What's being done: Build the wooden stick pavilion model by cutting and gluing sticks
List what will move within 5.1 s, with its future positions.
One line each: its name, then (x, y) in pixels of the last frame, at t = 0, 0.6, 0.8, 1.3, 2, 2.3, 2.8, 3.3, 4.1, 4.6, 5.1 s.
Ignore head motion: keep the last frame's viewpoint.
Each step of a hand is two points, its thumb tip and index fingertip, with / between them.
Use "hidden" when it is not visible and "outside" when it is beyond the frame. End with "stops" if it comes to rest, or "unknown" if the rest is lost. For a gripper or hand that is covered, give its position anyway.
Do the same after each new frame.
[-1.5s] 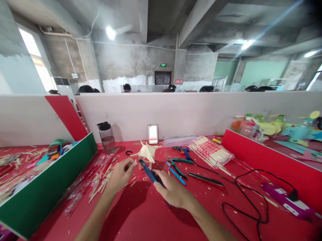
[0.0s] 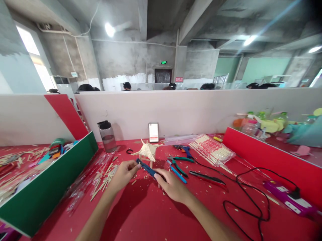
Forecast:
left hand: (143, 165)/(138, 172) (139, 167)/(140, 169) (139, 168)/(140, 169) (139, 168)/(139, 169) (138, 166)/(137, 168) (138, 166)/(138, 166) (137, 167)/(139, 166) (137, 167)/(137, 171) (136, 168)/(137, 171) stops

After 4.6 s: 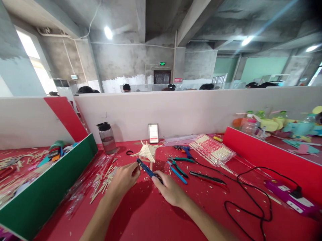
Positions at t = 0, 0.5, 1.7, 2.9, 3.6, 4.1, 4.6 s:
right hand: (153, 176)/(151, 179) (154, 176)/(153, 180) (154, 176)/(156, 186) (154, 176)/(156, 187) (154, 176)/(154, 186) (154, 177)/(153, 183) (154, 176)/(155, 183)

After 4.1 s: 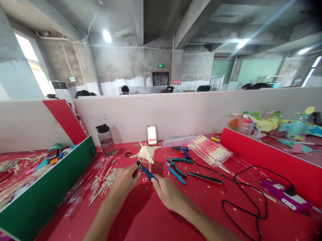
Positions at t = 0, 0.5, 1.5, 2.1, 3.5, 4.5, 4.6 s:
dark blue cutter: (149, 175) (149, 175) (149, 173) (151, 180) (152, 199) stops
left hand: (137, 171)/(138, 175) (137, 171)/(138, 175) (136, 171)/(137, 175) (136, 170)/(135, 176) (149, 182)/(149, 187) (153, 184)/(152, 188) (153, 184)/(153, 188)
right hand: (153, 178)/(151, 184) (153, 177)/(153, 184) (154, 177)/(156, 183) (151, 182)/(157, 183) (154, 178)/(153, 180) (158, 182)/(157, 184) (158, 183)/(158, 185)

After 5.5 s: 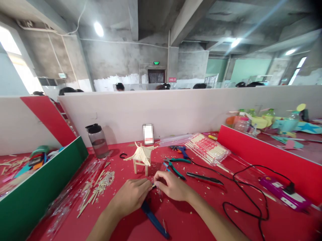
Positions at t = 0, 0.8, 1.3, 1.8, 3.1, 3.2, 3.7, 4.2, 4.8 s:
short wooden stick piece: (153, 185) (153, 186) (153, 187) hidden (151, 179) (151, 179) (151, 183) (150, 184) (152, 178)
left hand: (150, 188)/(148, 194) (149, 189)/(148, 194) (150, 190)/(150, 195) (145, 183)/(147, 186) (148, 182)/(149, 182) (148, 182)/(149, 182) (147, 184)/(149, 189) (146, 183)/(147, 189) (139, 174)/(138, 178)
right hand: (156, 183)/(156, 186) (158, 188)/(158, 188) (158, 189)/(158, 188) (159, 176)/(159, 179) (153, 181)/(153, 180) (153, 181)/(152, 179) (153, 183)/(153, 186) (153, 184)/(151, 186) (154, 178)/(154, 180)

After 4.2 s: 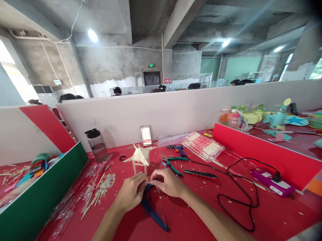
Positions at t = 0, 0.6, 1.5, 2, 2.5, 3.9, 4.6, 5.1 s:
wooden stick pavilion model: (140, 157) (140, 157) (140, 157) (141, 159) (143, 163) stops
short wooden stick piece: (149, 182) (150, 177) (155, 176) (154, 169) (152, 170) stops
left hand: (146, 181)/(147, 188) (139, 174)/(138, 178) (137, 170)/(138, 169) (137, 172)/(137, 175) (137, 173)/(139, 174) (139, 174)/(139, 176) stops
right hand: (152, 182)/(151, 184) (153, 177)/(152, 178) (157, 176)/(153, 180) (156, 170)/(155, 171) (154, 172)/(154, 173) stops

